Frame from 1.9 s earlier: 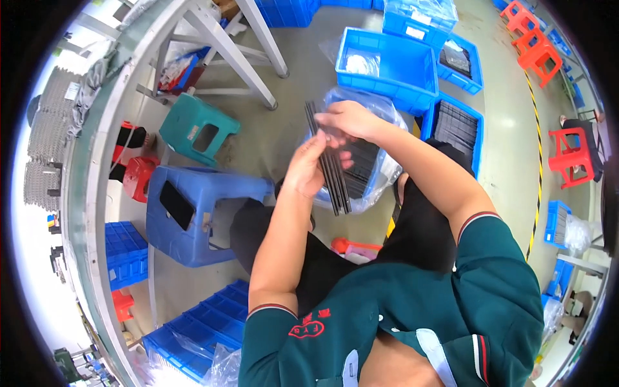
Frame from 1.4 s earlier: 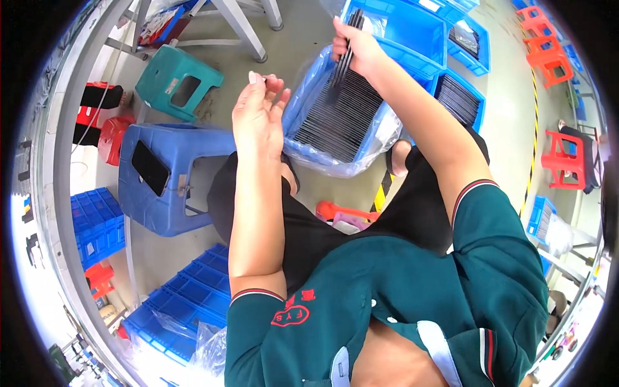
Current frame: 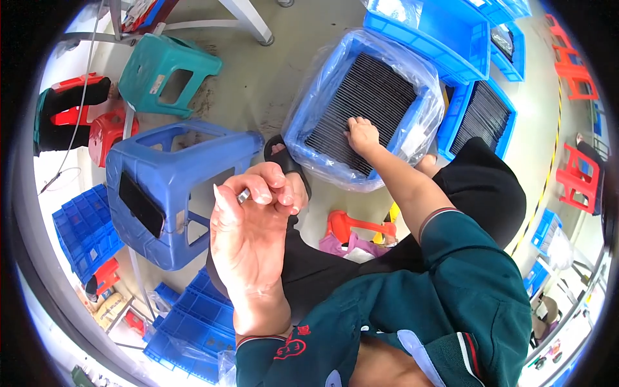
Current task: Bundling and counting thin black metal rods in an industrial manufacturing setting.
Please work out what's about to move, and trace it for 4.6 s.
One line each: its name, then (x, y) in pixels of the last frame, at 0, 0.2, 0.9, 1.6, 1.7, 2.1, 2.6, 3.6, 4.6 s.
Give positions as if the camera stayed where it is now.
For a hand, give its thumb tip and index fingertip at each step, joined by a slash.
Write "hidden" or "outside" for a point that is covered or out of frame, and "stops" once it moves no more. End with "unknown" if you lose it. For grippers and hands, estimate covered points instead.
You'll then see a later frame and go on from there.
bundle of thin black rods: hidden hidden hidden hidden hidden hidden (479, 115) (470, 130) (381, 151)
small metal ring gauge: (244, 195) (245, 196) (248, 197) (271, 164) (304, 147) (367, 113) (350, 105) (358, 111) (245, 104)
right hand: (347, 132)/(352, 126) (347, 136)/(350, 131) (350, 156)/(350, 154) (394, 98)/(393, 96) (432, 69)/(433, 67) (500, 143)/(500, 137) (484, 125)/(488, 120) (474, 148)/(475, 145) (374, 190)/(368, 164)

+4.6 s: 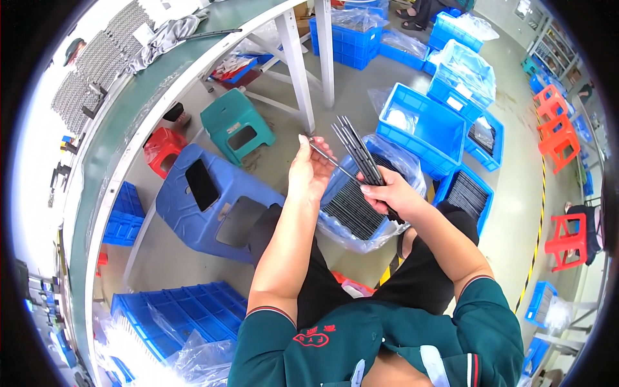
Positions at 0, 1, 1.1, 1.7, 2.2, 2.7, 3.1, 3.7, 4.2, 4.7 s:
bundle of thin black rods: (368, 169) (369, 145) (374, 139) (435, 118) (369, 154) (370, 173) (374, 172) (382, 151) (388, 158) (374, 161)
left hand: (301, 135)/(319, 140) (337, 145)/(346, 155) (335, 144)/(344, 154) (366, 184)/(366, 198) (351, 167)/(354, 182) (307, 138)/(319, 147) (344, 150)/(350, 164) (371, 172)/(373, 188) (364, 166)/(369, 186) (326, 148)/(334, 160)
right hand: (363, 189)/(361, 180) (361, 161)/(365, 163) (367, 157)/(371, 159) (422, 111)/(421, 122) (363, 160)/(367, 163) (363, 181)/(368, 181) (361, 171)/(366, 177) (370, 147)/(373, 158) (373, 148)/(376, 159) (365, 164)/(369, 167)

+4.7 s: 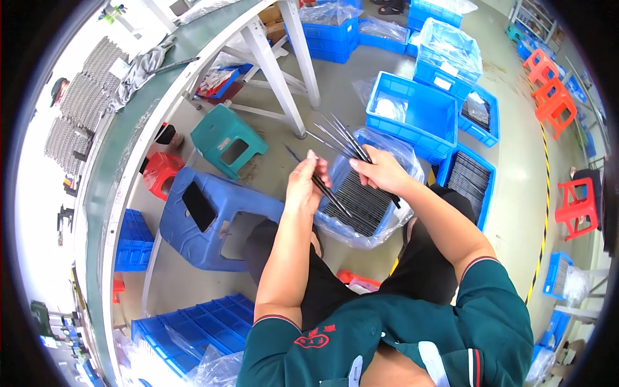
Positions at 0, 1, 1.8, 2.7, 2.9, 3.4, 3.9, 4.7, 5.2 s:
bundle of thin black rods: (362, 158) (365, 145) (363, 175) (350, 174) (351, 177) (355, 165) (352, 202) (320, 186) (315, 177)
left hand: (312, 152)/(322, 163) (330, 150)/(337, 164) (352, 166)/(358, 184) (298, 145)/(314, 151) (310, 146)/(322, 154) (331, 151)/(338, 166) (365, 182)/(366, 199) (303, 150)/(315, 160) (292, 147)/(308, 153)
right hand: (352, 162)/(358, 165) (355, 154)/(360, 154) (359, 144)/(368, 154) (352, 177)/(359, 177) (351, 174)/(359, 175) (352, 148)/(355, 152) (402, 95)/(408, 105) (350, 159)/(356, 165) (351, 176)/(359, 177)

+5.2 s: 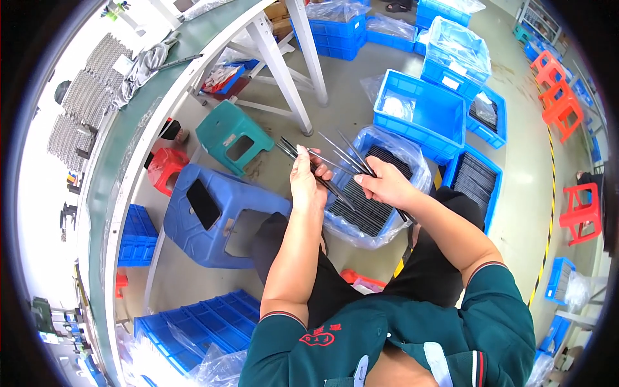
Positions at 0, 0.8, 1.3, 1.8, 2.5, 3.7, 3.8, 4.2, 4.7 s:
bundle of thin black rods: (321, 177) (341, 180) (358, 194) (351, 196) (322, 176) (355, 196) (360, 196) (352, 196) (329, 185)
left hand: (298, 146)/(314, 153) (332, 151)/(339, 165) (362, 167)/(368, 183) (353, 169)/(360, 187) (308, 148)/(322, 156) (358, 165)/(362, 181) (366, 175)/(368, 191) (351, 172)/(359, 190) (316, 156)/(329, 164)
right hand: (357, 177)/(366, 178) (355, 159)/(358, 167) (360, 136)/(366, 146) (373, 127)/(378, 140) (357, 171)/(361, 172) (358, 136)/(361, 146) (378, 114)/(377, 125) (366, 127)/(370, 137) (355, 155)/(353, 163)

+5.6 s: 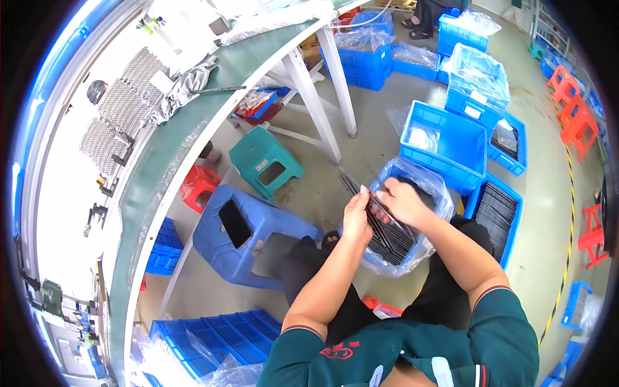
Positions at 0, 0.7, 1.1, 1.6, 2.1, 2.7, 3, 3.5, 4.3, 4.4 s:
bundle of thin black rods: (367, 211) (377, 230) (377, 231) (350, 205) (373, 214) (385, 233) (383, 233) (384, 204) (384, 214) (380, 230)
small metal ring gauge: hidden hidden hidden hidden hidden hidden hidden (378, 182) (326, 198) (325, 198)
left hand: (361, 186)/(370, 195) (384, 208)/(388, 221) (369, 197)/(379, 209) (332, 180)/(346, 183) (364, 186)/(377, 193) (391, 208)/(394, 223) (384, 206)/(391, 220) (370, 177)/(381, 188) (312, 193)/(331, 203) (313, 193)/(333, 203)
right hand: (380, 193)/(383, 194) (433, 130)/(434, 142) (371, 188)/(381, 199) (383, 214)/(371, 199) (378, 198)/(373, 182) (403, 145)/(402, 157) (409, 153)/(409, 161) (368, 163)/(367, 175) (379, 215)/(388, 214) (380, 225)/(388, 221)

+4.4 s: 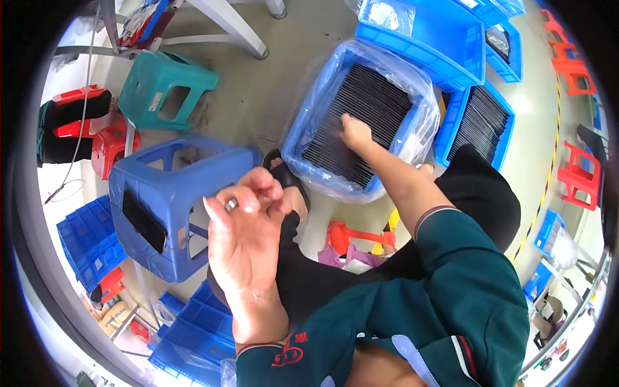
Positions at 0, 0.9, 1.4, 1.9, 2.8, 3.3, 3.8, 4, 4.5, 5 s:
bundle of thin black rods: (339, 135) (356, 133) (356, 131) (356, 131) hidden hidden hidden hidden hidden hidden
bundle of thin black rods: hidden hidden hidden hidden hidden hidden (482, 112) (482, 112) (475, 117) (478, 132)
small metal ring gauge: (231, 204) (212, 226) (222, 218) (234, 210) (257, 195) (323, 121) (328, 122) (329, 121) (329, 117) (342, 119)
left hand: (204, 203)/(250, 209) (184, 222)/(233, 236) (192, 211)/(242, 226) unknown
right hand: (337, 131)/(348, 124) (356, 130)/(365, 124) (362, 133)/(363, 130) (369, 127)/(369, 126) (393, 103)/(392, 101) (525, 141)/(526, 137) (486, 130)/(492, 122) (488, 121)/(491, 116) (486, 118)/(486, 118) (484, 149)/(484, 148)

